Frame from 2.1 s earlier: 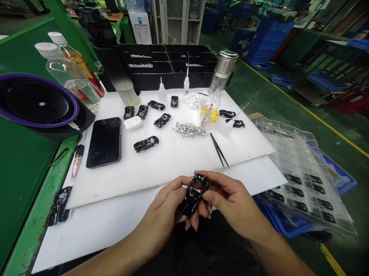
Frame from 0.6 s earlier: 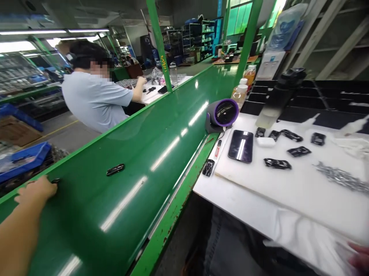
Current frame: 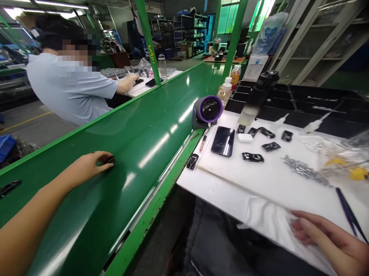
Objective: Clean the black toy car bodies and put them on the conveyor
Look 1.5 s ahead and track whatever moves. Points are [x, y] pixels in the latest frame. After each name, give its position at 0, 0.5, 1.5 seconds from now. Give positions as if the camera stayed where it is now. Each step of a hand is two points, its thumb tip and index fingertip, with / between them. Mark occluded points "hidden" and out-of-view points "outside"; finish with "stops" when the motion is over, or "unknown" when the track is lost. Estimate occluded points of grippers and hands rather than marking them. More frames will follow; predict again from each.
black toy car body: [108, 160] [246, 189] [274, 228]
left hand: [119, 161]/[113, 158] [249, 196]/[255, 171] [287, 243]/[293, 234]

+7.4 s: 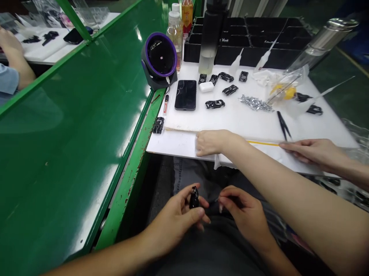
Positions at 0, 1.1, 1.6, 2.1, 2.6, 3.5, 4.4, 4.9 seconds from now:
black toy car body: [195, 199] [205, 194] [205, 193] [205, 194] [204, 195] [206, 197] [249, 152] [248, 145]
left hand: [208, 212]/[202, 189] [211, 194]/[210, 193] [211, 193]/[212, 197] [207, 192]/[209, 199] [208, 192]/[209, 199] [209, 191]/[210, 201] [248, 163]/[258, 156] [246, 150]/[258, 144]
right hand: [219, 193]/[217, 194] [217, 194]/[213, 195] [213, 195]/[208, 196] [212, 198]/[205, 198] [214, 198]/[207, 196] [214, 196]/[211, 201] [258, 153]/[255, 151] [255, 149]/[252, 144]

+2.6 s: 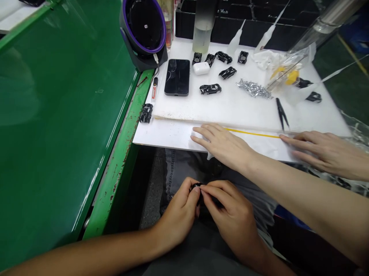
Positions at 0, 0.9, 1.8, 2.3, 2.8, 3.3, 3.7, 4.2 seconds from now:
black toy car body: [196, 189] [198, 191] [245, 143] [244, 135] [238, 138] stops
left hand: [200, 186]/[202, 193] [202, 185]/[203, 194] [244, 155]/[254, 147] [242, 141]/[254, 134] [235, 143]/[247, 136] [230, 143]/[247, 135] [231, 144]/[246, 135] [233, 142]/[244, 138]
right hand: [206, 191]/[200, 190] [206, 189]/[204, 195] [255, 143]/[251, 142] [251, 139]/[248, 134] [246, 143]/[242, 138] [247, 144]/[243, 136] [259, 139]/[257, 132] [310, 95]/[309, 95]

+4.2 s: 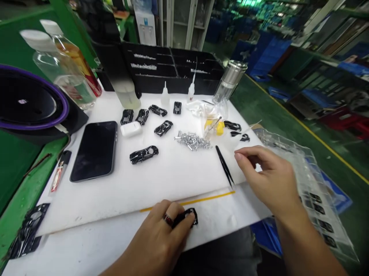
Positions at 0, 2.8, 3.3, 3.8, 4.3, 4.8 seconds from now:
black tweezers: [225, 166] [225, 166] [225, 166] [234, 187] [237, 202] [234, 206]

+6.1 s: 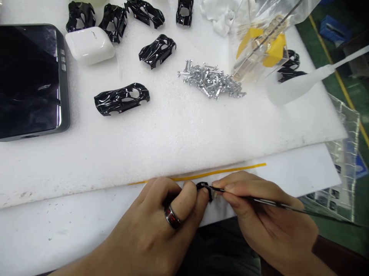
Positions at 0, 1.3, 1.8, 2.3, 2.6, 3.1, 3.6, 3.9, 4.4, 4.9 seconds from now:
black tweezers: [277, 205] [281, 214] [285, 223] [285, 217] [286, 227] [296, 245] [290, 132] [269, 124] stops
white glue bottle with long nozzle: [293, 89] [293, 89] [293, 89] [293, 89] [293, 89] [293, 89] [293, 89] [293, 89] hidden [324, 203]
right hand: [225, 196]/[226, 193] [226, 208]/[225, 209] [226, 208]/[228, 211] [225, 207]/[224, 208] [224, 211]/[223, 211] [248, 228]/[248, 224] [272, 144]/[272, 126] [286, 99]/[313, 94] outside [340, 196]/[266, 191]

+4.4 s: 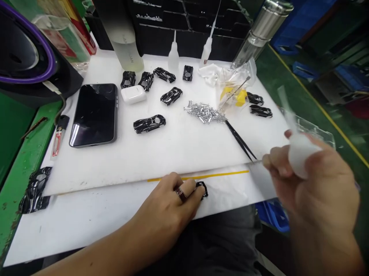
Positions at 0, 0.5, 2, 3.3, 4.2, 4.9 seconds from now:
white glue bottle with long nozzle: [303, 152] [270, 185] [265, 187] stops
right hand: [298, 148]/[293, 135] [275, 178]/[242, 183] [265, 180]/[242, 182] [268, 177]/[246, 186] [263, 178]/[245, 185] [260, 180]/[242, 184]

